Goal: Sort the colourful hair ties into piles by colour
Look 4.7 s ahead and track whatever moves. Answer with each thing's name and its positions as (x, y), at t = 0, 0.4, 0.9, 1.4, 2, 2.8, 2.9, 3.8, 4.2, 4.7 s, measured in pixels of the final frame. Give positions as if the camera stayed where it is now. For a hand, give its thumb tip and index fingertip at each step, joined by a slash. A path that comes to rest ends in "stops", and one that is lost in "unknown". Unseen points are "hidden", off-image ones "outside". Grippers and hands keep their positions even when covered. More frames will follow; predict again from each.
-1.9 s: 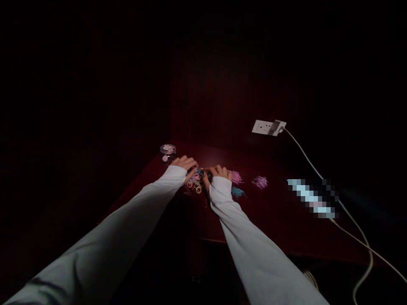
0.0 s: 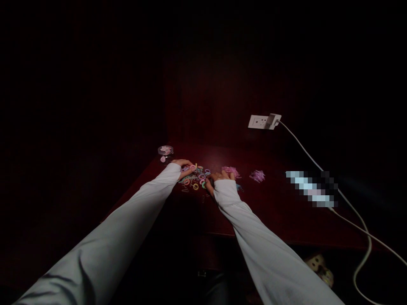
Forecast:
left hand: (195, 169)/(193, 168) (194, 169)/(191, 170) (193, 171)/(191, 169) (193, 175)/(198, 174) (194, 180)/(196, 178) stops
right hand: (207, 180)/(207, 178) (203, 178)/(203, 180) (200, 173)/(201, 177) (199, 178)/(200, 179) (203, 172)/(202, 175) (201, 175)/(203, 177) (201, 175)/(202, 176) (200, 177)/(200, 174) (200, 177)/(201, 176) (201, 175)/(204, 178)

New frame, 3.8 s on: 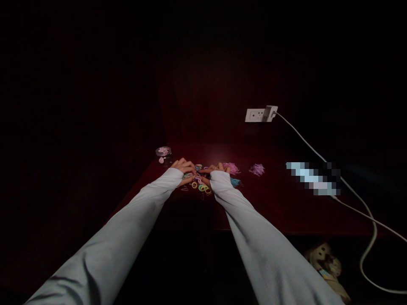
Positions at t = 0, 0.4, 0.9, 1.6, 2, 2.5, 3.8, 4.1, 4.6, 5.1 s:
right hand: (199, 175)/(199, 172) (199, 175)/(200, 174) (200, 173)/(204, 176) (203, 174)/(202, 172) (203, 174)/(204, 174) (200, 172)/(201, 173) (237, 174)/(234, 175) (238, 177)/(232, 177) (211, 173)/(210, 171) (202, 172)/(206, 173)

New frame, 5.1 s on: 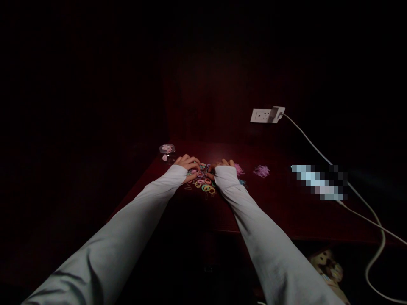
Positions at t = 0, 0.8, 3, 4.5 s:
right hand: (206, 172)/(210, 172) (208, 171)/(209, 173) (236, 165)/(241, 169) (201, 173)/(205, 174)

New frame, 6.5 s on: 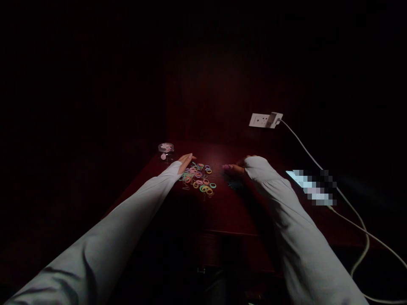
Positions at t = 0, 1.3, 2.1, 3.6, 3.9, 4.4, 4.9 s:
left hand: (188, 154)/(196, 159) (200, 166)/(201, 175) (199, 164)/(199, 173) (200, 169)/(199, 171) (200, 168)/(199, 170) (198, 165)/(197, 167) (196, 164)/(195, 167)
right hand: (226, 164)/(238, 172) (206, 175)/(205, 173) (207, 175)/(205, 175) (203, 168)/(203, 172) (203, 168)/(203, 172) unknown

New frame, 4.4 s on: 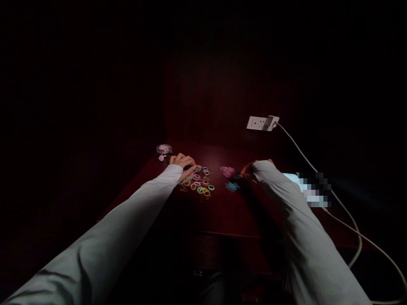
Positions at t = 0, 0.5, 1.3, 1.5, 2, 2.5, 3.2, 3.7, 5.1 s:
left hand: (196, 166)/(195, 168) (194, 165)/(193, 168) (188, 164)/(186, 167) (188, 166)/(187, 168) (189, 166)/(188, 168) (190, 167)/(189, 168) (191, 167)/(190, 168) (191, 166)/(191, 168) (197, 172)/(195, 174)

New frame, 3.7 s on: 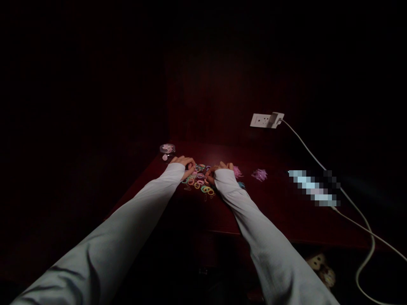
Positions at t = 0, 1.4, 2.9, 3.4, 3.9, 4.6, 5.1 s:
left hand: (194, 166)/(194, 168) (200, 171)/(198, 173) (197, 168)/(195, 170) (188, 163)/(188, 164) (192, 170)/(195, 169) stops
right hand: (206, 174)/(206, 176) (205, 169)/(205, 170) (240, 176)/(242, 180) (232, 169)/(236, 174) (206, 171)/(200, 160) (206, 174)/(202, 173) (207, 174)/(202, 173)

